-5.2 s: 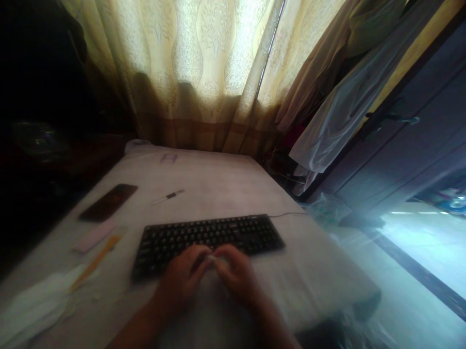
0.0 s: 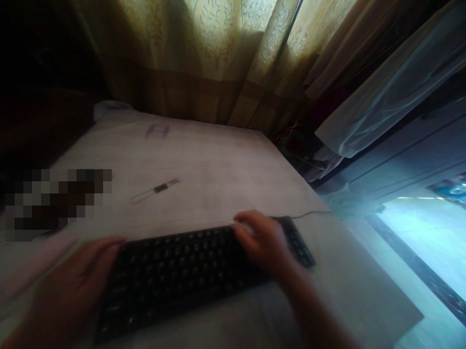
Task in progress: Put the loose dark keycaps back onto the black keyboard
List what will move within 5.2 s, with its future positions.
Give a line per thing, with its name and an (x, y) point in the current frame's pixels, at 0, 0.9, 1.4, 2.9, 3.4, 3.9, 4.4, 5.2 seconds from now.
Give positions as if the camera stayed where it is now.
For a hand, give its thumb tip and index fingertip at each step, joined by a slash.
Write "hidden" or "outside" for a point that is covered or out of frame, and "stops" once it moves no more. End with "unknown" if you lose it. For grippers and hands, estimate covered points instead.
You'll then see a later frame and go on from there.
small white cleaning wipe: (245, 228) (232, 242) (229, 243) (225, 238) (213, 247) (209, 252) (209, 248) (224, 235)
left hand: (111, 251)/(118, 243) (115, 251)/(122, 247) (112, 250)/(118, 248) (113, 254)/(120, 250) (117, 253)/(126, 248) stops
right hand: (234, 225)/(231, 225) (227, 240)/(223, 242) (225, 238)/(220, 239) (222, 238)/(215, 232) (212, 245)/(205, 245) (213, 252)/(207, 255) (211, 246)/(205, 248) (220, 233)/(215, 231)

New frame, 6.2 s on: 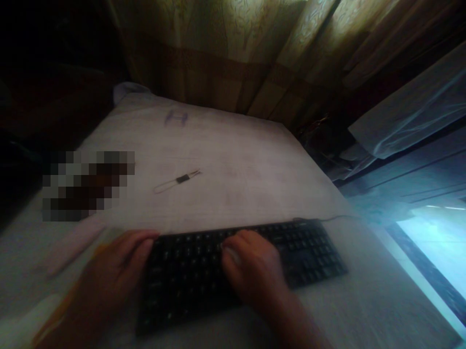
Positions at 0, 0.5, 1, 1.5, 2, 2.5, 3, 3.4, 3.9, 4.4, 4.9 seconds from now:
small white cleaning wipe: (230, 253) (236, 250) (222, 252) (222, 257) (237, 262) (233, 256) (214, 250) (212, 255) (209, 254) (202, 258) (199, 254)
right hand: (230, 248)/(225, 253) (230, 247)/(227, 243) (221, 248)/(216, 253) (222, 254)/(215, 260) (228, 242)/(223, 243) (220, 248)/(215, 250) (213, 249)/(205, 247) (212, 254)/(205, 256) (207, 251)/(199, 255) (202, 257)/(193, 258) (197, 253)/(188, 244)

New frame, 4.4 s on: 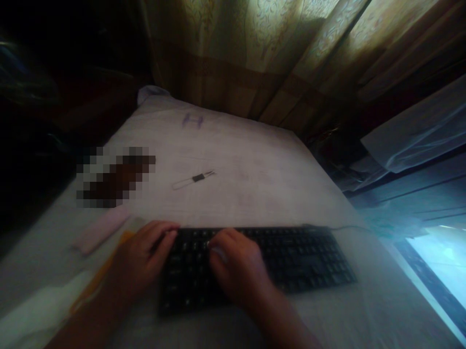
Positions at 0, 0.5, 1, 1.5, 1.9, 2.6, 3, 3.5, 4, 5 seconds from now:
small white cleaning wipe: (218, 252) (216, 247) (209, 250) (208, 253) (197, 248) (189, 246) (187, 252) (229, 259) (221, 286) (177, 267)
left hand: (175, 234)/(178, 230) (171, 233)/(178, 229) (171, 233)/(178, 229) (171, 233)/(178, 229) (169, 234)/(178, 230) (169, 233)/(178, 230) (168, 232)/(179, 230) (172, 236)/(178, 230) (209, 285)/(211, 267) unknown
right hand: (218, 251)/(209, 251) (214, 247)/(206, 237) (207, 250)/(198, 240) (207, 254)/(197, 245) (197, 249)/(189, 241) (190, 248)/(180, 238) (188, 252)/(178, 245) (219, 247)/(216, 249) (218, 262)/(214, 252) (230, 290)/(226, 231)

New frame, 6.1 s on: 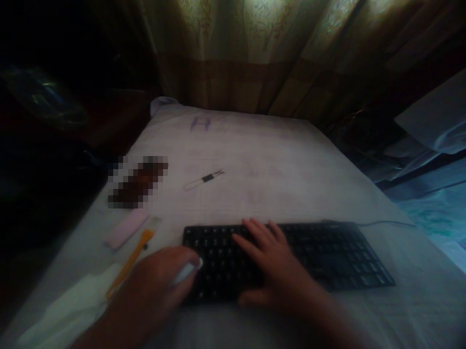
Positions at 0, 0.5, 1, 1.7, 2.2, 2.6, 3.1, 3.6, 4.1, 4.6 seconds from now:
small white cleaning wipe: (186, 270) (174, 250) (168, 264) (188, 262) (163, 255) (169, 245) (162, 261) (170, 235) (163, 270) (172, 272)
left hand: (189, 272)/(196, 266) (184, 248)/(184, 242) (180, 263)/(181, 262) (189, 261)/(196, 256) (172, 253)/(174, 249) (180, 244)/(180, 242) (176, 259)/(174, 262) (180, 233)/(180, 232) (176, 264)/(176, 264) (182, 272)/(185, 251)

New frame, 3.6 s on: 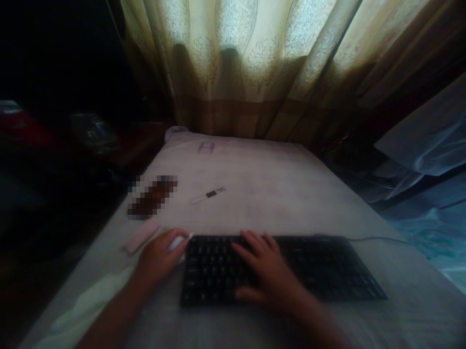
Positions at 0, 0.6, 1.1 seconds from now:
small white cleaning wipe: (178, 242) (171, 273) (182, 269)
left hand: (187, 240)/(187, 241) (183, 267)/(182, 269) (190, 265)/(192, 253)
right hand: (238, 295)/(231, 246) (236, 290)/(231, 246) (231, 276)/(222, 255)

